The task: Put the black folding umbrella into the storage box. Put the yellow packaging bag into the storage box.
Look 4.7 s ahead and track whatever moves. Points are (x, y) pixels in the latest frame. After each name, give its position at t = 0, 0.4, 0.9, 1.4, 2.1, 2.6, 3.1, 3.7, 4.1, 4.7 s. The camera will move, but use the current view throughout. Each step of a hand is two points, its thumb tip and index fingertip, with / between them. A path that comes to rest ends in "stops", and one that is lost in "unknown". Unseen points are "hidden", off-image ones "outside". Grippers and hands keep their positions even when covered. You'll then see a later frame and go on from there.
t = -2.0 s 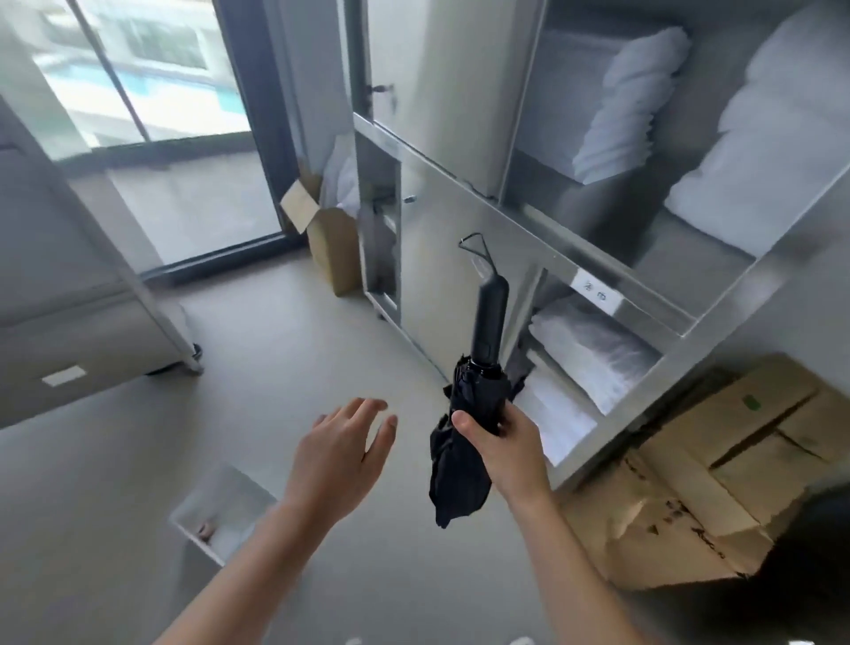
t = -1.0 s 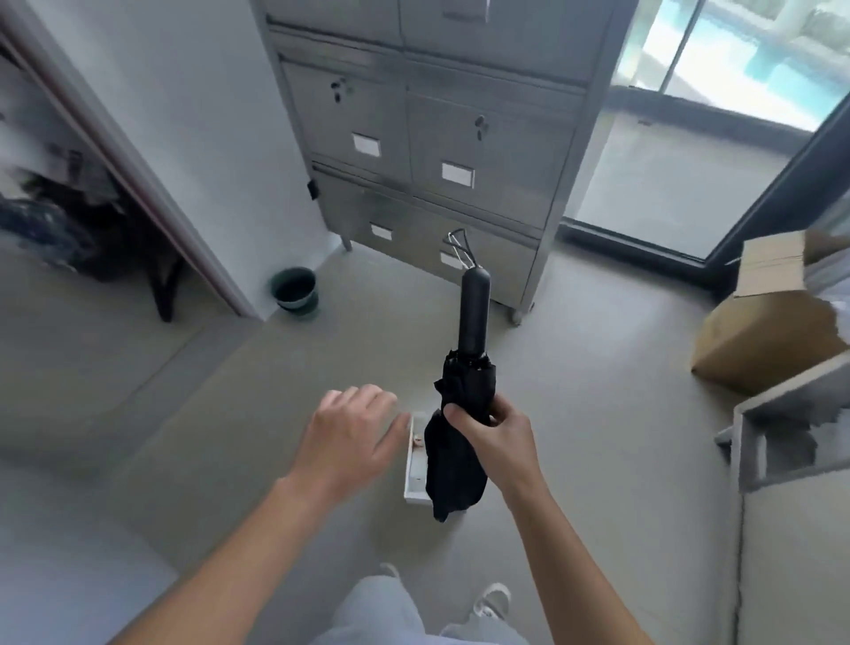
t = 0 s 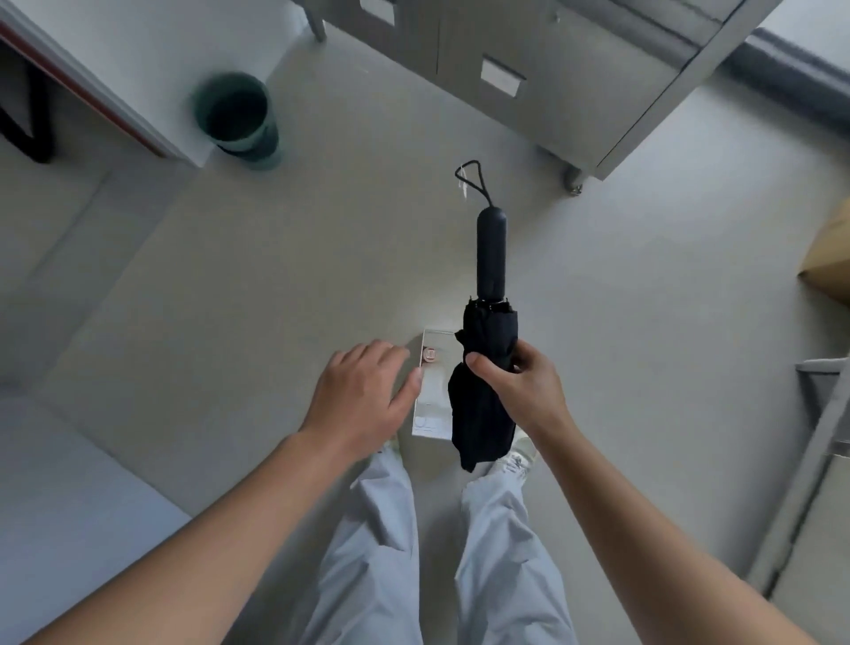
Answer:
black folding umbrella: (487, 339) (481, 373) (473, 358) (466, 351) (465, 346) (457, 351) (452, 362) stops
left hand: (414, 369)/(400, 365) (438, 388)/(428, 385) (432, 388)/(424, 385) (427, 377)/(421, 377) (430, 373)/(424, 372) (430, 368)/(424, 366) (443, 347)/(433, 345) outside/(706, 106) unknown
right hand: (470, 356)/(478, 352) (468, 386)/(474, 387) (459, 368)/(466, 370) (453, 362)/(459, 363) (456, 359)/(463, 359) (459, 361)/(463, 358) (470, 346)/(475, 331) outside unknown

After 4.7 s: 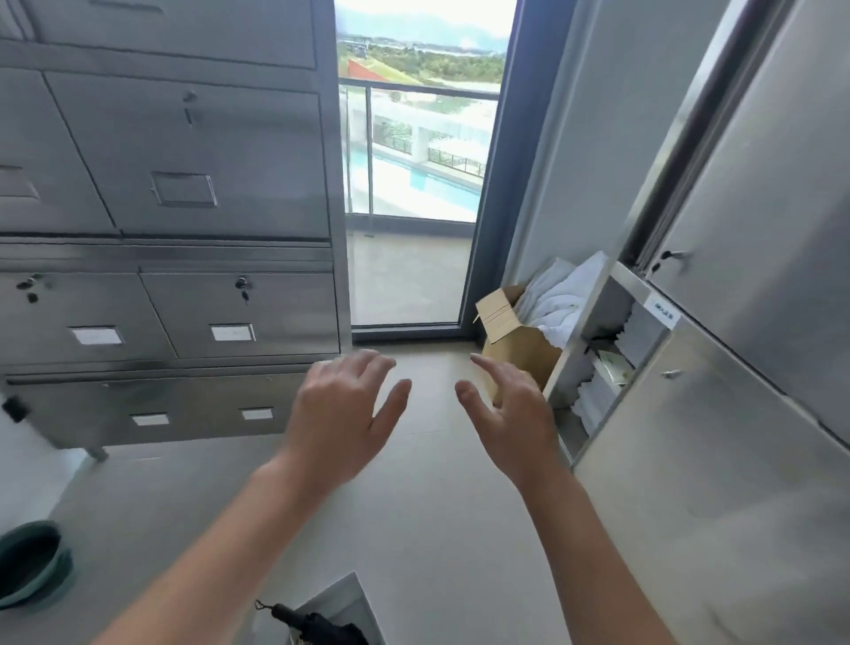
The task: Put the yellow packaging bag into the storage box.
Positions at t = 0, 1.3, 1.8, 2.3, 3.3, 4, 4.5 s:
left hand: (401, 379)/(386, 374) (583, 261)/(573, 266) (582, 232)/(572, 239) (604, 214)/(599, 220) (588, 277)/(585, 287) (574, 315)/(571, 323) (573, 314)/(570, 322)
right hand: (459, 379)/(470, 355) (613, 280)/(620, 268) (595, 244)/(602, 237) (609, 231)/(623, 228) (599, 308)/(614, 314) (596, 366)/(614, 365) (603, 366)/(610, 363)

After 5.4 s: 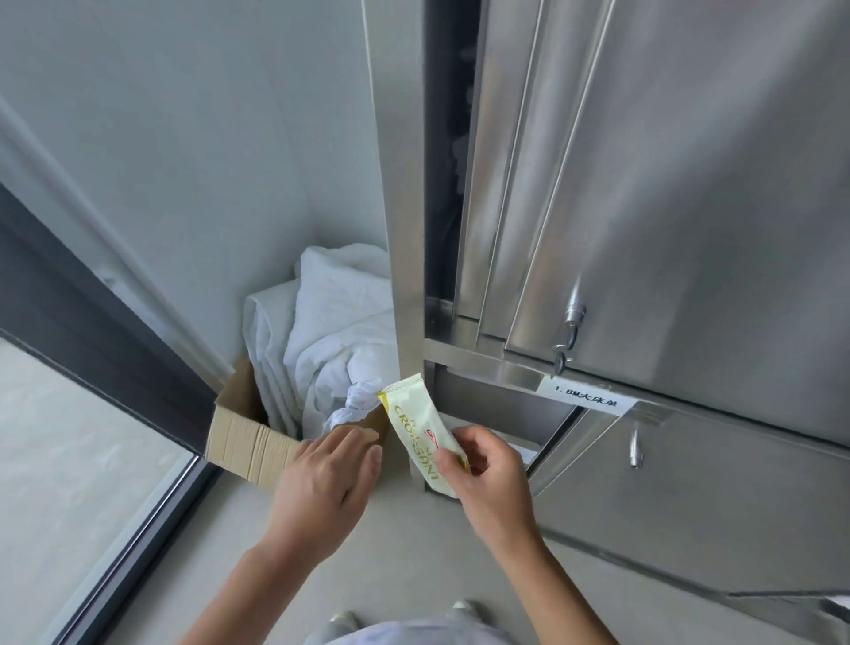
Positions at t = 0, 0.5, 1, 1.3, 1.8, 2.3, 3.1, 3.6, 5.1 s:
yellow packaging bag: (424, 434) (452, 437) outside outside hidden hidden outside outside outside
left hand: (371, 447)/(376, 447) (384, 419)/(394, 421) outside outside unknown
right hand: (437, 454)/(440, 448) (462, 463)/(460, 462) outside outside unknown

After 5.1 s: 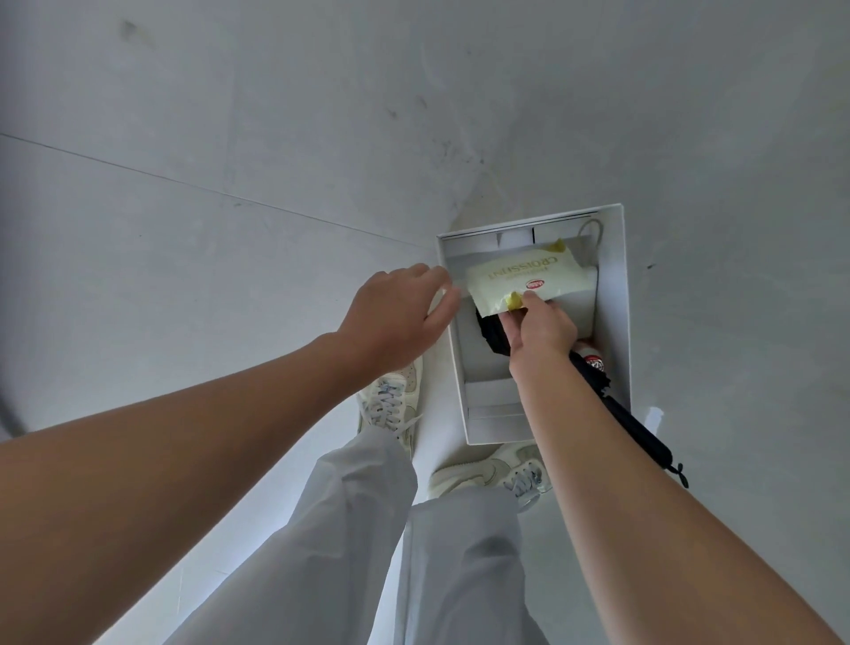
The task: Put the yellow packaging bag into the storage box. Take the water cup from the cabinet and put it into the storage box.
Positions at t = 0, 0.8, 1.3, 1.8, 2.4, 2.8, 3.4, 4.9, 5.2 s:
yellow packaging bag: (526, 278) (506, 269) (494, 265) (513, 301) (513, 301) hidden hidden hidden hidden
left hand: (453, 287)/(445, 291) (432, 305)/(424, 305) (418, 330)/(412, 334) (397, 330)/(385, 322) unknown
right hand: (518, 295)/(524, 289) (503, 313)/(500, 308) (497, 271)/(487, 265) (539, 284)/(528, 267) unknown

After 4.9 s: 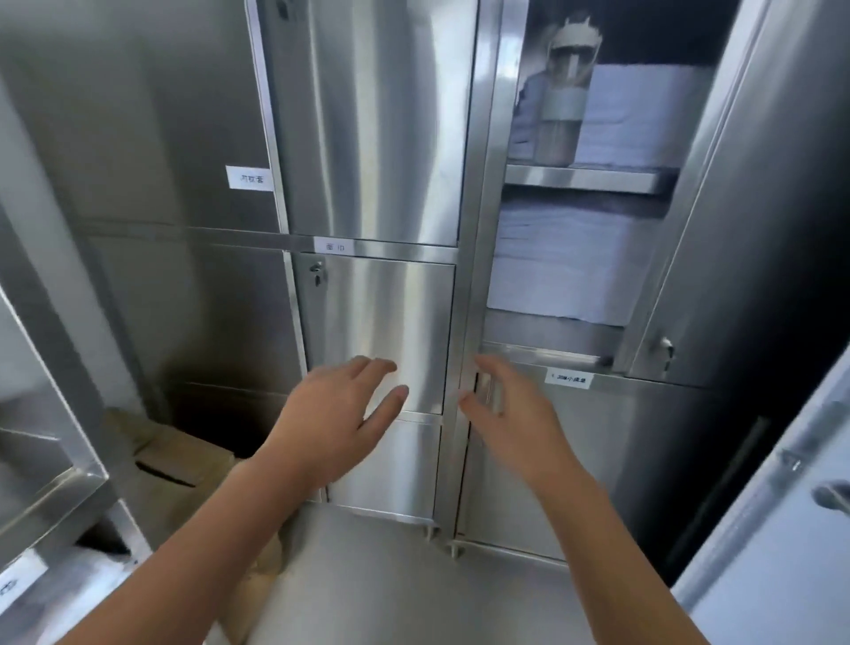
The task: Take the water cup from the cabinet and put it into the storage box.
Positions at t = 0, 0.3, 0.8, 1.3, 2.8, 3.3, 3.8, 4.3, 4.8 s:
clear water bottle with cream lid: (566, 93) (566, 93) (566, 93) (566, 93) (565, 100) (590, 97) (602, 186) (581, 311) (518, 323)
left hand: (403, 386)/(395, 368) (490, 303)/(482, 296) (563, 214)/(556, 210) (571, 159)/(560, 163) (563, 131)/(557, 132) (561, 139)/(554, 141) (567, 184)/(560, 188) (544, 311)/(538, 316) (480, 329)/(466, 335)
right hand: (461, 389)/(472, 354) (542, 313)/(554, 287) (603, 225)/(618, 203) (611, 164)/(616, 143) (550, 122)/(569, 111) (571, 123)/(590, 114) (583, 219)/(601, 199) (564, 350)/(584, 321) (509, 362)/(521, 335)

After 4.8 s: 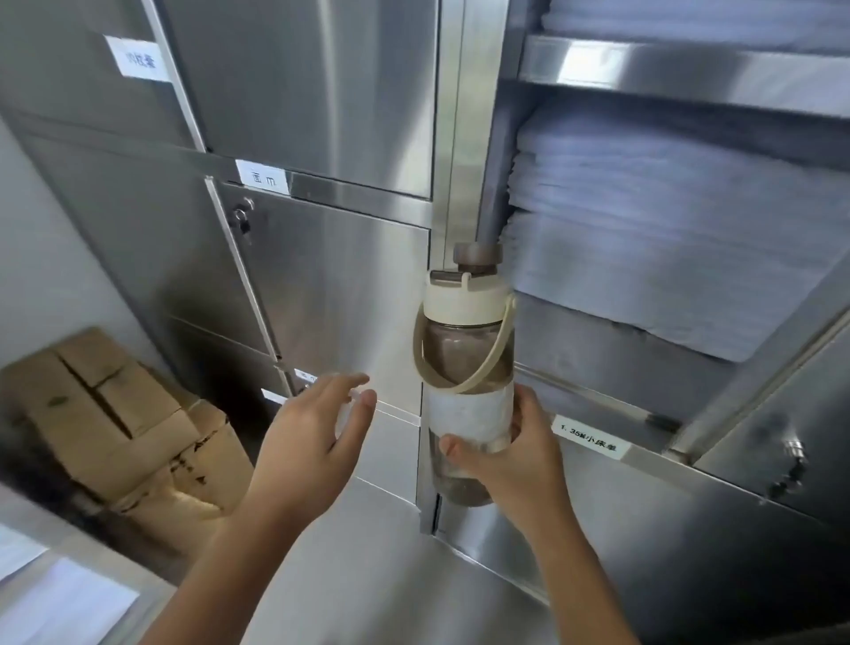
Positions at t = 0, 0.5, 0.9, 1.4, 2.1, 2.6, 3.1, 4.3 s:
clear water bottle with cream lid: (469, 379) (248, 326) (16, 321) outside outside hidden hidden outside
left hand: (368, 393)/(374, 379) (142, 345)/(169, 340) outside outside outside unknown
right hand: (437, 446)/(485, 391) (234, 397)/(281, 341) (6, 391)/(53, 334) outside outside unknown

